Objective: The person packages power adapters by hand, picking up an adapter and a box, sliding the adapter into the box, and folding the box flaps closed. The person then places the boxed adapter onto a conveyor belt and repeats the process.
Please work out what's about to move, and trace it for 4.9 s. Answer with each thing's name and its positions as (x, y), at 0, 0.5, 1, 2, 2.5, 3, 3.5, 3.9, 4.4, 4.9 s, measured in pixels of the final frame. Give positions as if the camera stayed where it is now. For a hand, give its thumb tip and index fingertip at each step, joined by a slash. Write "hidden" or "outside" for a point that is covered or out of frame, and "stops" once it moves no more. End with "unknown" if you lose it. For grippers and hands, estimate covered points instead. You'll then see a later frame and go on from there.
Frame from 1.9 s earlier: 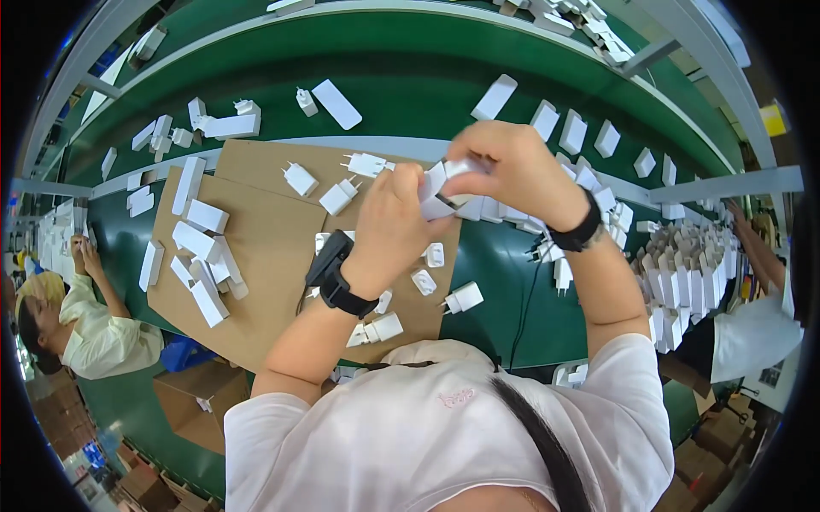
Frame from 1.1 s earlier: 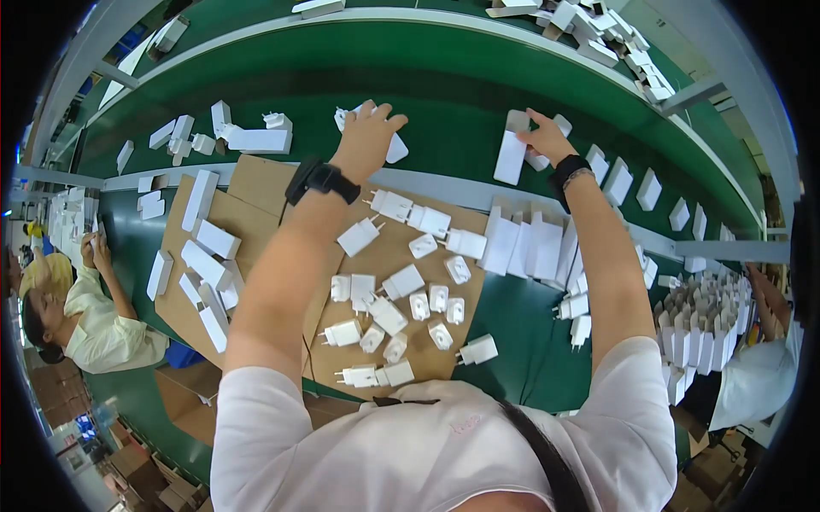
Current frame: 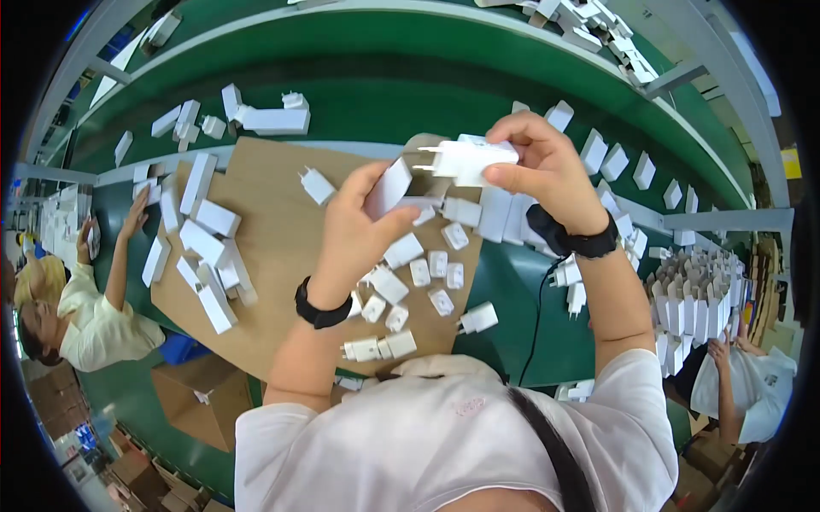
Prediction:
white cardboard box: (395, 188) (447, 243) (442, 271) (493, 115) (521, 122) stops
white power adapter: (471, 161) (524, 283) (528, 284) hidden hidden hidden hidden hidden hidden hidden
white cardboard box: (275, 120) (275, 120) (275, 120) (275, 120) (275, 120) (331, 114) (408, 192) (470, 283) (447, 262) (501, 118)
white power adapter: (293, 100) (293, 100) (293, 100) (293, 100) (293, 100) (359, 103) hidden outside (498, 374) hidden
left hand: (417, 212)/(394, 171) (456, 266)/(445, 222) (451, 272)/(445, 224) (80, 392)/(65, 340) (175, 135)/(173, 130) (361, 109)/(311, 121) (409, 212)/(394, 162) (453, 311)/(466, 279) (447, 293)/(434, 254) (269, 195)/(254, 183)
right hand: (491, 178)/(494, 140) (513, 258)/(508, 233) (502, 279)/(508, 266) (500, 93)/(526, 75) (346, 113)/(347, 84) (369, 114)/(374, 110) (526, 186)/(503, 129) (534, 325)/(534, 303) (509, 296)/(519, 277) (500, 109)/(510, 88)

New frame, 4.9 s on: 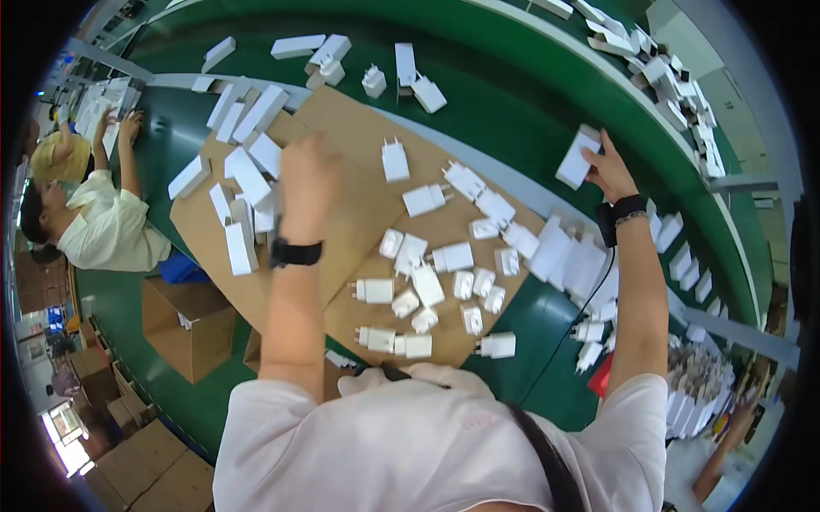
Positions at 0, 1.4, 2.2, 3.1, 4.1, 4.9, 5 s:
white cardboard box: (578, 157) (639, 234) stops
white cardboard box: (405, 64) (492, 337) (487, 391) (579, 164) hidden (622, 206) (622, 206)
white power adapter: (428, 93) (540, 319) (529, 408) hidden hidden hidden hidden
white cardboard box: (265, 154) (265, 154) (265, 154) (281, 154) (392, 277) (489, 279) (529, 200)
white power adapter: (374, 82) (374, 82) (374, 82) (374, 82) (495, 313) hidden hidden
left hand: (334, 153)/(322, 135) (503, 326)/(508, 269) (493, 418)/(503, 390) (280, 141)/(257, 134) (410, 307)/(362, 260) (473, 310)/(445, 249) (409, 229)/(374, 183)
right hand: (583, 150)/(596, 132) (540, 360)/(561, 309) (530, 439)/(548, 423) (589, 151)/(600, 135) (501, 331)/(547, 238) (516, 291)/(539, 217) (557, 196)/(573, 148)

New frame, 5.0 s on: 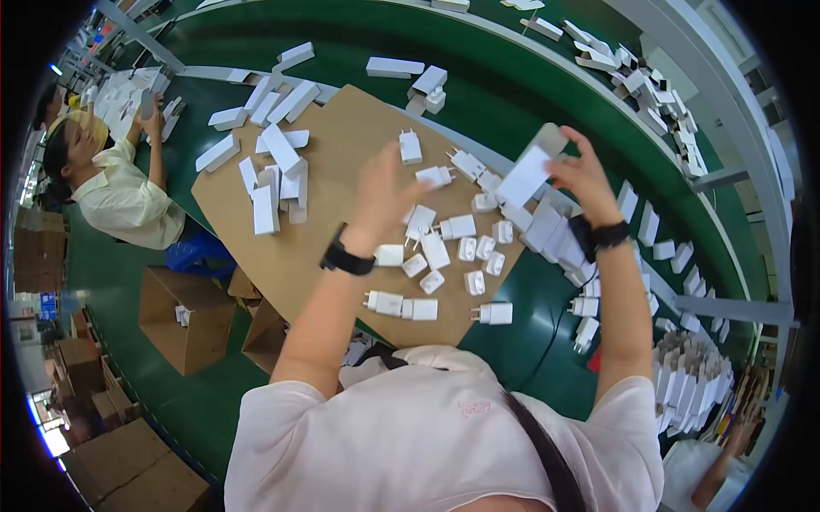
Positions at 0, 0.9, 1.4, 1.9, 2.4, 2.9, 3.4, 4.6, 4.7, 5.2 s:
white cardboard box: (528, 173) (589, 167) stops
white cardboard box: (429, 81) (467, 104) (478, 180) (493, 243) (510, 190) (553, 154) (584, 174) stops
white power adapter: (436, 100) (483, 90) (568, 147) (560, 261) hidden hidden hidden hidden hidden hidden
white cardboard box: (393, 68) (393, 68) (393, 68) (393, 68) (393, 68) (424, 90) (370, 175) (501, 242) (494, 238) (506, 203)
white power adapter: (468, 164) (468, 164) (468, 164) (468, 164) (468, 164) (468, 164) (467, 158) (503, 235) (498, 221) hidden
left hand: (429, 185)/(404, 146) (459, 96)/(474, 89) (490, 210)/(469, 181) (497, 270)/(488, 230) (489, 211)/(466, 162) (405, 88)/(420, 77) (365, 178)/(371, 171) (493, 253)/(493, 211) (491, 243)/(481, 192) (512, 208)/(503, 172)
right hand: (550, 163)/(562, 130) (502, 125)/(505, 110) (556, 201)/(577, 170) (529, 259)/(535, 229) (527, 190)/(543, 140) (551, 142)/(557, 117) (470, 175)/(481, 162) (546, 248)/(558, 210) (523, 253)/(537, 205) (517, 204)/(524, 179)

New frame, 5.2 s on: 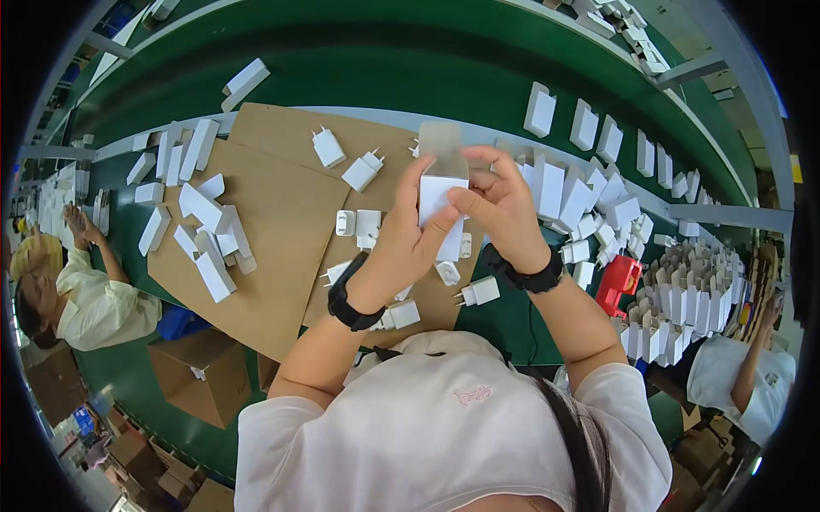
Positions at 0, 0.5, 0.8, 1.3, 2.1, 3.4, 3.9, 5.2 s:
white cardboard box: (442, 205) (452, 226) (448, 251) (449, 243) (452, 239) (443, 219) (592, 132) (592, 132)
white cardboard box: (246, 81) (246, 81) (246, 81) (246, 81) (246, 81) (246, 81) (322, 62) (459, 348)
white power adapter: (435, 153) (435, 153) (435, 153) (435, 153) (435, 153) (435, 153) (435, 153) (552, 298)
left hand: (452, 204)/(429, 160) (461, 230)/(431, 183) (467, 268)/(428, 215) (469, 262)/(436, 212) (482, 272)/(450, 217) (466, 256)/(444, 204) (314, 74)/(306, 53) (471, 335)/(432, 288)
right hand: (458, 194)/(458, 156) (470, 219)/(460, 188) (477, 231)/(457, 205) (480, 247)/(464, 218) (477, 251)/(473, 224) (476, 241)/(474, 216) (549, 88)/(552, 82) (534, 346)/(563, 289)

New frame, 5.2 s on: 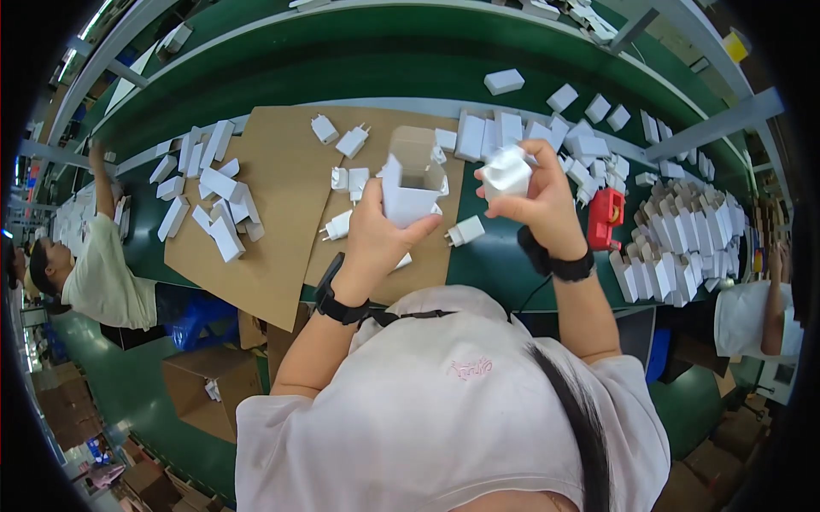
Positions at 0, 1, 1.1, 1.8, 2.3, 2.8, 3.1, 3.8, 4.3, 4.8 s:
white cardboard box: (413, 189) (439, 210) (443, 212) (447, 220) (443, 212) (471, 75) (472, 50) stops
white cardboard box: (509, 129) (509, 129) (509, 129) (509, 129) (509, 129) (509, 129) (501, 129) (520, 205) (562, 201) (562, 211)
left hand: (437, 215)/(401, 185) (465, 227)/(433, 179) (468, 228)/(436, 185) (456, 236)/(427, 187) (454, 229)/(430, 179) (342, 181)/(324, 164) (425, 147)/(413, 125) (529, 203)/(512, 170) (573, 220)/(556, 171) (573, 211)/(554, 177)
right hand: (493, 206)/(505, 152) (460, 205)/(455, 183) (455, 204)/(450, 194) (470, 200)/(458, 181) (454, 210)/(448, 183) (490, 70)/(507, 55) (502, 135)/(507, 106) (529, 181)/(521, 163) (581, 189)/(571, 173) (585, 192)/(579, 180)

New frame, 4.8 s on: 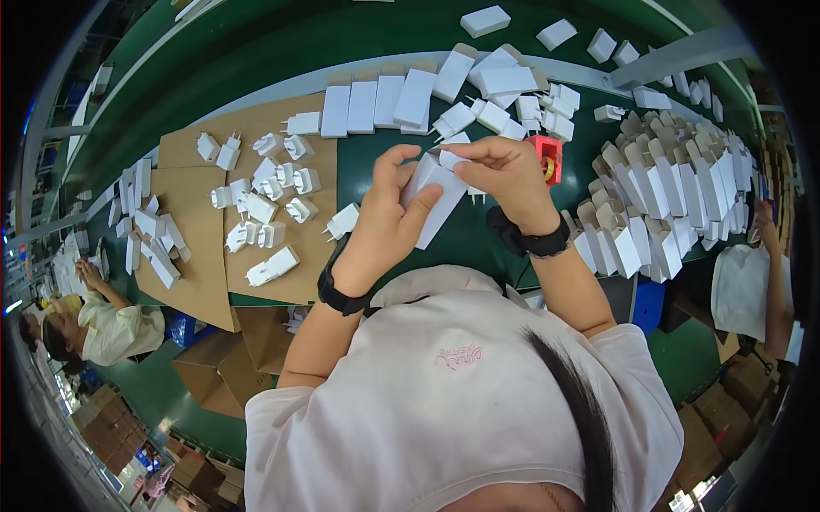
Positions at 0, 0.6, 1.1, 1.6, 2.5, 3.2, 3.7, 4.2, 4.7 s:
white cardboard box: (433, 196) (408, 187) (388, 61) (426, 33) stops
white cardboard box: (414, 97) (414, 97) (414, 97) (409, 97) (352, 197) (380, 239) (382, 220) (370, 204) (359, 187)
left hand: (440, 200)/(410, 155) (428, 204)/(389, 156) (333, 172)/(305, 148) (349, 98)/(322, 91) (355, 180)/(353, 146) (404, 244)/(357, 195) (402, 238)/(360, 190) (392, 223)/(345, 178) (385, 206)/(334, 167)
right hand: (461, 168)/(449, 151) (419, 184)/(405, 164) (404, 41)/(404, 36) (408, 78)/(424, 45) (361, 190)/(362, 137) (401, 193)/(384, 180) (401, 193)/(388, 177) (395, 199)/(375, 175) (383, 188)/(368, 157)

